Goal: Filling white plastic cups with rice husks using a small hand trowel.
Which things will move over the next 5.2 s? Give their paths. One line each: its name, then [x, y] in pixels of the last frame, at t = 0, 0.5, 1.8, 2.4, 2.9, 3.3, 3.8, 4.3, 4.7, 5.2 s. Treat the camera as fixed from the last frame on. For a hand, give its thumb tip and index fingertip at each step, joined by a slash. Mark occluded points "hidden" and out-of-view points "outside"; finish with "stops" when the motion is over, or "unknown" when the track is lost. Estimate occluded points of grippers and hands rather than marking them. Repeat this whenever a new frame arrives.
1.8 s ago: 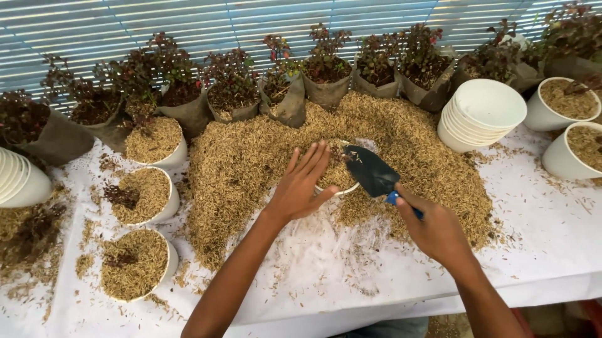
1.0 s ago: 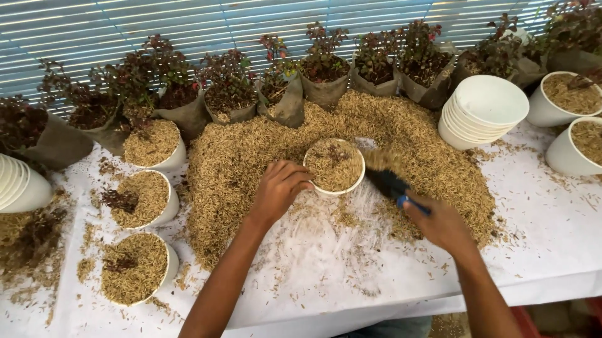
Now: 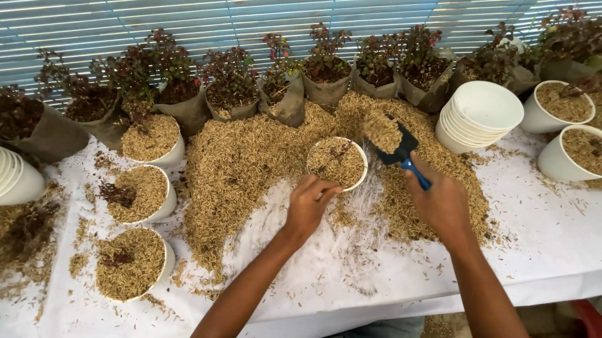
hand trowel with blue handle: [400, 152] [378, 164] [379, 196] [401, 208] [377, 149] [381, 152] [389, 150] [382, 154] [365, 149] [384, 179]
left hand: [341, 192]/[338, 189] [331, 172]/[324, 146] [341, 190]/[329, 152] [312, 183]/[312, 167] [320, 186]/[315, 179] [331, 191]/[322, 185] [349, 190]/[327, 149] [354, 189]/[323, 145] stops
right hand: [408, 178]/[408, 156] [387, 187]/[386, 170] [397, 224]/[394, 200] [415, 223]/[411, 211] [383, 169]/[385, 155] [385, 172]/[385, 157] [399, 177]/[400, 156] [403, 177]/[395, 160] [389, 158]/[379, 149] [400, 201]/[393, 183]

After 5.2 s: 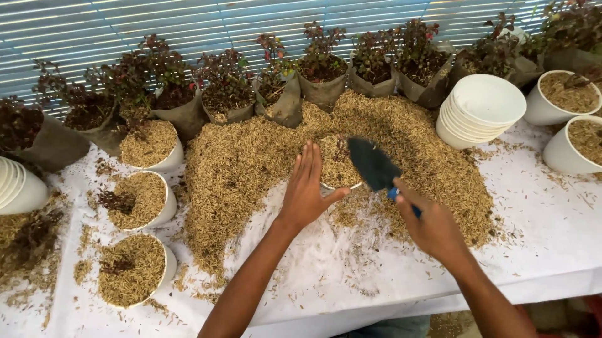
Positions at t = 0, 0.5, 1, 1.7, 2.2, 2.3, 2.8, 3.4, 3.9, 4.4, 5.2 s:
hand trowel with blue handle: [382, 177] [378, 206] [363, 209] [395, 202] [380, 163] [376, 155] [373, 151] [392, 181] [376, 208] [348, 199] [382, 165]
left hand: [351, 190]/[317, 145] [341, 197]/[313, 145] [317, 183]/[309, 144] [328, 167]/[328, 138] [335, 169]/[333, 141] [331, 166]/[329, 136] [333, 168]/[329, 139] [327, 167]/[321, 135] [301, 164]/[305, 144] [298, 165]/[305, 148] [338, 168]/[332, 140]
right hand: [398, 200]/[391, 181] [398, 236]/[393, 208] [385, 234]/[378, 208] [417, 225]/[412, 204] [403, 179]/[395, 167] [400, 170]/[394, 156] [398, 162]/[391, 153] [411, 204]/[404, 188] [401, 234]/[396, 210] [369, 221]/[364, 199] [396, 187]/[396, 169]

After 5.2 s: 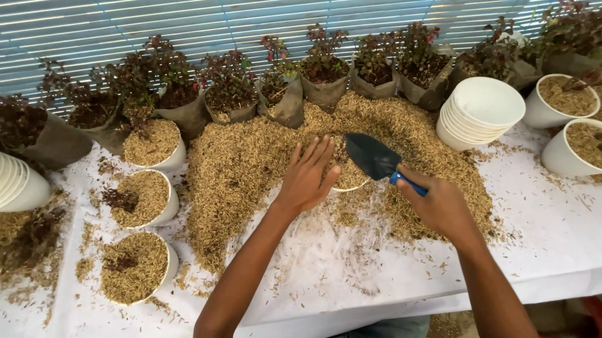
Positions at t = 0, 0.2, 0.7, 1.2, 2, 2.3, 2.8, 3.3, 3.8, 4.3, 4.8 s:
hand trowel with blue handle: [384, 166] [384, 174] [387, 197] [376, 210] [373, 208] [420, 197] [393, 176] [379, 155] [422, 192] [356, 194] [381, 204]
left hand: [341, 168]/[335, 141] [343, 175]/[334, 144] [347, 187]/[332, 148] [321, 173]/[311, 143] [316, 174]/[313, 152] [326, 179]/[319, 157] [339, 195]/[338, 185] [336, 192]/[336, 188] [336, 192]/[342, 186] [290, 179]/[293, 168] [324, 171]/[323, 144]
right hand: [398, 188]/[398, 171] [399, 198]/[395, 183] [405, 226]/[403, 203] [395, 241]/[393, 216] [396, 234]/[392, 210] [437, 225]/[435, 203] [399, 195]/[400, 184] [381, 169]/[381, 157] [441, 220]/[442, 198] [378, 208]/[367, 202] [402, 232]/[399, 208]

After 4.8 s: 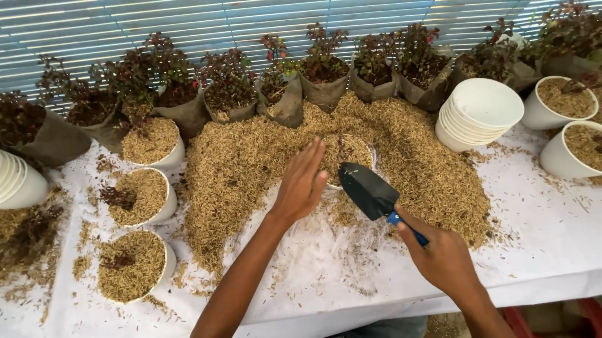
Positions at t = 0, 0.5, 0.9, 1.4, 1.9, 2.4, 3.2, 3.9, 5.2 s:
hand trowel with blue handle: [380, 203] [372, 201] [370, 210] [381, 203] [386, 183] [395, 183] [383, 183] [382, 182] [385, 176]
white cup with husks and seedling: [344, 163] [344, 163] [344, 163] [344, 163] [340, 163] [343, 163] [287, 148] [112, 146] [114, 151]
left hand: [324, 169]/[323, 141] [321, 177]/[319, 147] [323, 184]/[319, 148] [315, 167]/[302, 148] [333, 177]/[313, 168] [333, 178]/[314, 170] [276, 164]/[258, 146] [112, 166]/[88, 166] [322, 187]/[323, 182]
right hand: [402, 231]/[399, 207] [393, 230]/[391, 206] [391, 240]/[389, 216] [401, 230]/[399, 209] [403, 209]/[398, 193] [399, 206]/[403, 192] [390, 204]/[395, 192] [392, 203]/[397, 190] [322, 191]/[319, 182]

